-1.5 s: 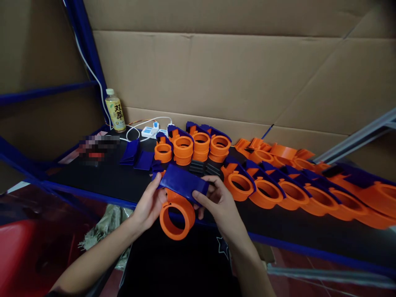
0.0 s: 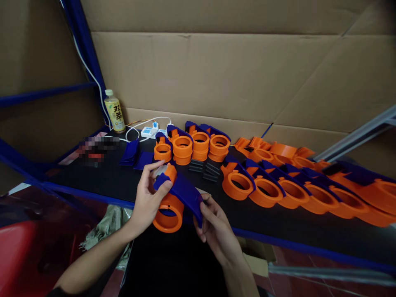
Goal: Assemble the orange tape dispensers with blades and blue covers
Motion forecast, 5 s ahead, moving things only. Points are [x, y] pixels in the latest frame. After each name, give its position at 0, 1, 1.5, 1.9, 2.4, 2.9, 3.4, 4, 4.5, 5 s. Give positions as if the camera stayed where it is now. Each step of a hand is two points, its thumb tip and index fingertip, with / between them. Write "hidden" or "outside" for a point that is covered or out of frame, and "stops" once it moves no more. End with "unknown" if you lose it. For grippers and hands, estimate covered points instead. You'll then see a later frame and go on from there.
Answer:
orange tape dispenser body: [168, 205] [161, 223] [161, 227] [162, 227] [173, 212] [184, 202] [177, 199] [182, 208] [186, 210] [186, 217]
curved blue cover: [187, 195] [206, 228] [204, 229] [203, 226] [210, 212] [198, 193] [196, 195] [192, 194] [191, 194] [198, 207]
left hand: [172, 179]/[164, 163] [183, 237]/[193, 180] [185, 242]/[197, 189] [188, 239]/[199, 194] [173, 190]/[174, 172] [179, 204]/[163, 173] [189, 219]/[167, 179] [179, 199]/[165, 174] [175, 193]/[164, 174] [188, 211]/[173, 179]
right hand: [199, 201]/[200, 197] [192, 221]/[177, 208] [190, 233]/[185, 219] [192, 229]/[188, 217] [215, 178]/[211, 180] [211, 183]/[211, 180] [207, 182]/[208, 181] [196, 203]/[190, 181] [194, 203]/[188, 185] [198, 198]/[192, 191]

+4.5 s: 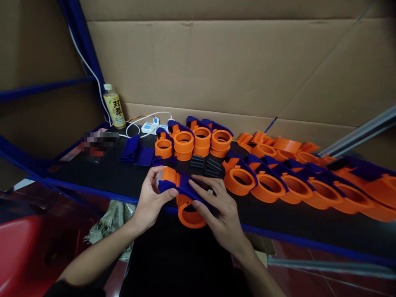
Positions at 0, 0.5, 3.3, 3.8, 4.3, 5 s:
orange tape dispenser body: [187, 205] [187, 212] [245, 148] stops
curved blue cover: [192, 190] [200, 202] [245, 139] stops
orange tape dispenser body: [262, 148] [262, 148] [262, 148] [267, 145] [271, 135] [180, 198]
left hand: [177, 188]/[165, 169] [190, 206]/[174, 174] [179, 178]/[184, 179] [179, 179]/[185, 180] [179, 179]/[185, 181] [167, 173]/[176, 166]

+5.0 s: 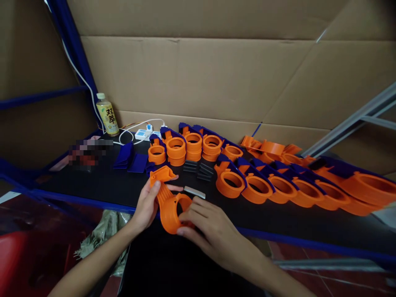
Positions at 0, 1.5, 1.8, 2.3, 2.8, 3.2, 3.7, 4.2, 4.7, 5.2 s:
orange tape dispenser body: [171, 203] [171, 221] [171, 221] [175, 217] [176, 213] [180, 212] [180, 215] [179, 216] [175, 217] [157, 211]
serrated metal blade: [195, 192] [190, 182] [186, 185] [177, 177] [175, 174] [174, 173] [175, 174] [175, 175] [175, 175] [157, 169]
black plastic strip: hidden hidden hidden [206, 169] [196, 177] [183, 177] [175, 180] [175, 180] [173, 180] [158, 173]
left hand: [159, 179]/[168, 172] [181, 189]/[180, 189] [181, 190]/[181, 188] [175, 183]/[179, 185] [173, 182]/[176, 182] [174, 181]/[175, 181] [176, 186]/[178, 181] [175, 185]/[178, 181] [175, 186]/[178, 181] [151, 176]/[166, 177]
right hand: [183, 222]/[180, 223] [197, 184]/[197, 184] [192, 186]/[191, 187] [202, 179]/[196, 168] [204, 181]/[198, 174] [190, 180]/[184, 176] [186, 183]/[177, 179] [186, 180]/[185, 178] [182, 184]/[181, 181] [178, 174]/[169, 167]

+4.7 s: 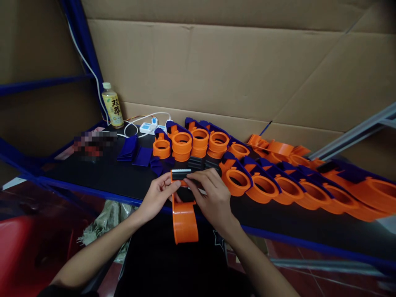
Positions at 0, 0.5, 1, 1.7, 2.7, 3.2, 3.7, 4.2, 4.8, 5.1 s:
orange tape dispenser body: [184, 213] [163, 205] [164, 206] [167, 205] [171, 212] [173, 214] [175, 215] [174, 220] [159, 224] [161, 221]
serrated metal blade: [181, 171] [163, 164] [166, 163] [168, 163] [174, 170] [174, 172] [173, 173] [179, 175] hidden hidden
black plastic strip: [180, 176] [165, 168] [167, 168] [169, 168] [174, 175] [174, 177] [174, 178] [178, 180] hidden hidden
small blue side cap: hidden hidden [179, 163] [187, 166] [184, 178] [183, 180] [182, 188] [189, 187] [174, 196] [173, 197]
left hand: [181, 182]/[184, 177] [157, 170]/[172, 172] [160, 171]/[174, 177] [162, 169]/[176, 179] [178, 178]/[179, 181] [180, 180]/[180, 183] [179, 180]/[180, 182] [177, 185]/[182, 172] [177, 188]/[180, 182] [175, 199]/[181, 184]
right hand: [189, 180]/[188, 177] [183, 170]/[174, 162] [180, 172]/[176, 170] [188, 170]/[184, 162] [189, 185]/[183, 171] [191, 186]/[183, 174] [190, 188]/[181, 175] [192, 194]/[195, 164] [156, 160]/[152, 156] [142, 168]/[143, 159]

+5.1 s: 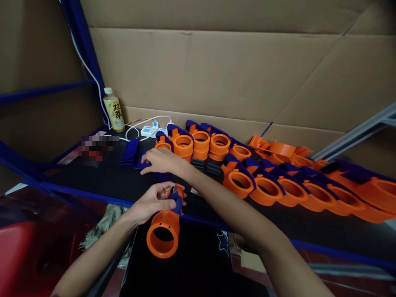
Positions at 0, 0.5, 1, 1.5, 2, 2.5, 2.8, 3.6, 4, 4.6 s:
orange tape dispenser body: [164, 226] [165, 224] [170, 223] [179, 219] [183, 221] [182, 221] [181, 217] [186, 213] [187, 213] [188, 219]
small blue side cap: [176, 201] [169, 196] [167, 188] [168, 187] [177, 189] [177, 187] [172, 181] [170, 179] [170, 180] [173, 197]
curved blue cover: [142, 159] [145, 152] [198, 158] [190, 180] [196, 189] [198, 192] [204, 191] [195, 192] [193, 191] [197, 209]
left hand: [179, 203]/[183, 188] [174, 197]/[182, 186] [171, 188]/[179, 178] [174, 186]/[177, 175] [184, 189]/[186, 177] [181, 185]/[187, 174] [173, 174]/[181, 169] [175, 177]/[177, 168] [175, 178]/[177, 168] [186, 202]/[180, 171]
right hand: [144, 172]/[145, 162] [152, 156]/[150, 156] [213, 167]/[212, 165] [203, 198]/[201, 170] [202, 193]/[194, 188] [206, 192]/[197, 181] [206, 206]/[204, 178] [201, 207]/[194, 187] [199, 208]/[192, 188] [203, 204]/[197, 192]

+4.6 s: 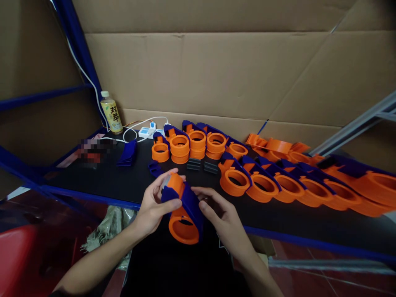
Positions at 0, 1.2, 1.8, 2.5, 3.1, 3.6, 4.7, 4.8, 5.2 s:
orange tape dispenser body: [182, 216] [186, 214] [275, 140] [258, 150] stops
small blue side cap: [168, 196] [163, 186] hidden hidden hidden hidden hidden hidden hidden
curved blue cover: [192, 207] [188, 193] [271, 126] [255, 142] stops
orange tape dispenser body: [277, 146] [277, 146] hidden hidden [278, 146] [261, 128] [176, 207] stops
left hand: [180, 200]/[175, 170] [174, 187]/[167, 168] [175, 182]/[182, 178] [176, 184]/[185, 183] [177, 185]/[186, 185] [182, 191]/[188, 180] [174, 182]/[174, 175] stops
right hand: [197, 201]/[192, 190] [186, 236]/[198, 195] [276, 129]/[279, 127] [257, 147]/[261, 139] [276, 146]/[283, 142] [266, 143]/[264, 142] [200, 192]/[195, 190] [199, 191]/[197, 191] [197, 191]/[202, 194]

